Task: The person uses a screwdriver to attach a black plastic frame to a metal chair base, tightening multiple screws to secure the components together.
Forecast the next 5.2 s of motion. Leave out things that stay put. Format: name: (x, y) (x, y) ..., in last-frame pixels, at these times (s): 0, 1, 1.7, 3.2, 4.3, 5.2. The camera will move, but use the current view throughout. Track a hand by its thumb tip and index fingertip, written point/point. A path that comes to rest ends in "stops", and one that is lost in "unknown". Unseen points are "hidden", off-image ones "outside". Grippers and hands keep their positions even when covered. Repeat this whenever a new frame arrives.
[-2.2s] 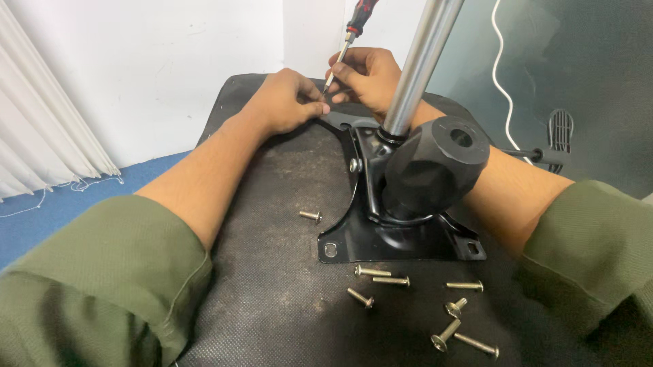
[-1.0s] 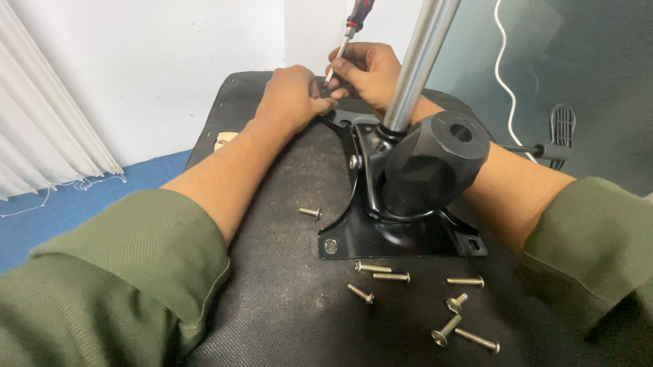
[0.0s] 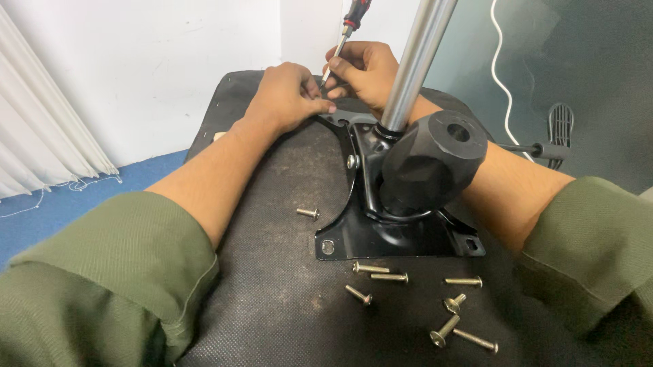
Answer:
red and black screwdriver: (347, 32) (349, 33) (347, 32) (350, 31) (384, 17) (560, 145)
left hand: (330, 111)/(311, 100) (324, 108)/(318, 98) (330, 111)/(311, 102) (332, 100)/(311, 91) (305, 150)/(295, 140) (305, 219)/(292, 215)
right hand: (332, 59)/(326, 61) (331, 59)/(326, 63) (332, 59)/(327, 64) (333, 56)/(328, 62) (368, 37)/(365, 38) (540, 190)/(515, 186)

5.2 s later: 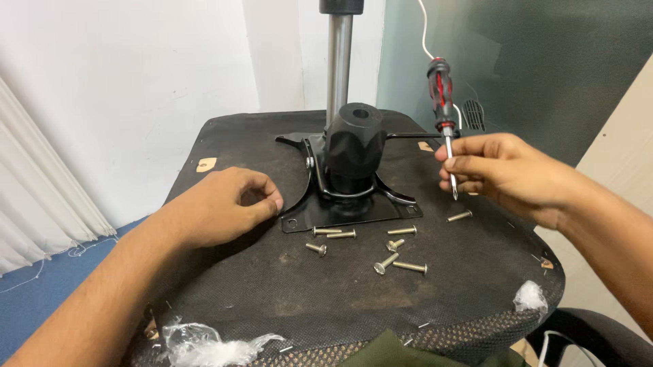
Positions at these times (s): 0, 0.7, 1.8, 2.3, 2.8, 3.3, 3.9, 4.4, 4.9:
red and black screwdriver: (446, 124) (444, 161) (433, 190) (424, 185) hidden hidden (405, 194) stops
left hand: (282, 204)/(274, 208) (279, 223)/(274, 221) (281, 223)/(273, 220) (270, 224)/(270, 219) (268, 219)/(269, 216) (274, 214)/(268, 209) (298, 242)/(282, 215) (306, 249)/(290, 219) (304, 246)/(290, 217)
right hand: (448, 160)/(436, 163) (441, 197)/(428, 195) (451, 214)/(450, 218) (435, 203)/(441, 205) (376, 183)/(395, 132) (322, 177)/(335, 138) (327, 177)/(339, 138) (329, 179)/(343, 138) (325, 174)/(339, 127)

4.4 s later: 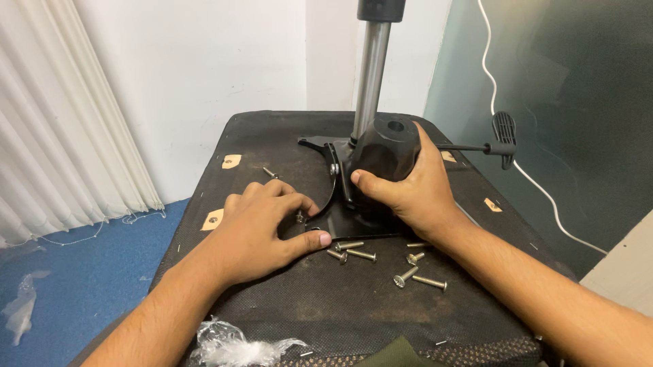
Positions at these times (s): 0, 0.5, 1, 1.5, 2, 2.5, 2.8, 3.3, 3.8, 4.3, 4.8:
chair base with black metal mounting plate: (373, 186) (370, 182) (364, 146) (355, 122) (359, 85) (412, 87) (433, 99) (455, 122) (448, 142) (447, 175) (429, 148)
left hand: (326, 243)/(313, 214) (325, 240)/(314, 211) (314, 185)/(309, 172) (318, 167)/(330, 147) (323, 119)/(345, 108) (395, 62)/(408, 64) (435, 50)/(427, 61) (471, 66)/(450, 89) (498, 102)/(451, 116) (471, 163)/(451, 146) (410, 199)/(433, 136)
right hand: (356, 178)/(374, 140) (353, 173)/(372, 129) (354, 126)/(371, 85) (349, 94)/(362, 65) (372, 45)/(366, 34) (436, 43)/(420, 39) (456, 67)/(421, 75) (489, 86)/(439, 85) (483, 122)/(433, 114) (467, 157)/(428, 147) (464, 160)/(424, 148)

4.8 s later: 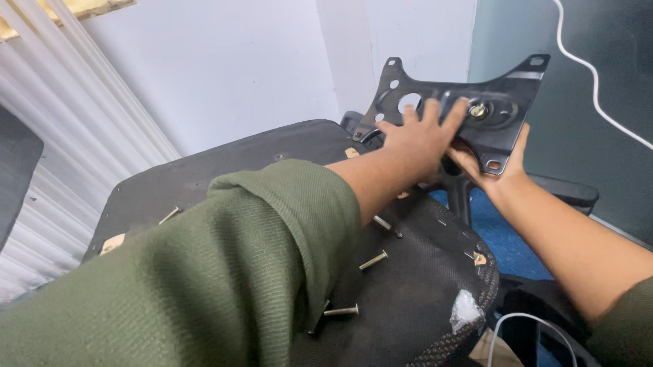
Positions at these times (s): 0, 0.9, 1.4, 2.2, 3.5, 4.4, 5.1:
chair base with black metal mounting plate: (464, 112) (470, 122) (470, 137) (473, 146) (473, 148) hidden hidden
left hand: (438, 185)/(464, 97) (411, 150)/(412, 149) (455, 169)/(476, 129) (437, 141)/(421, 137) (431, 148)/(416, 146) (358, 136)/(354, 128) (262, 171)/(258, 166)
right hand: (530, 115)/(470, 106) (532, 137)/(477, 139) (514, 136)/(477, 138) (504, 149)/(471, 140) (509, 152)/(488, 152) (362, 152)/(365, 126) (359, 197)/(354, 164)

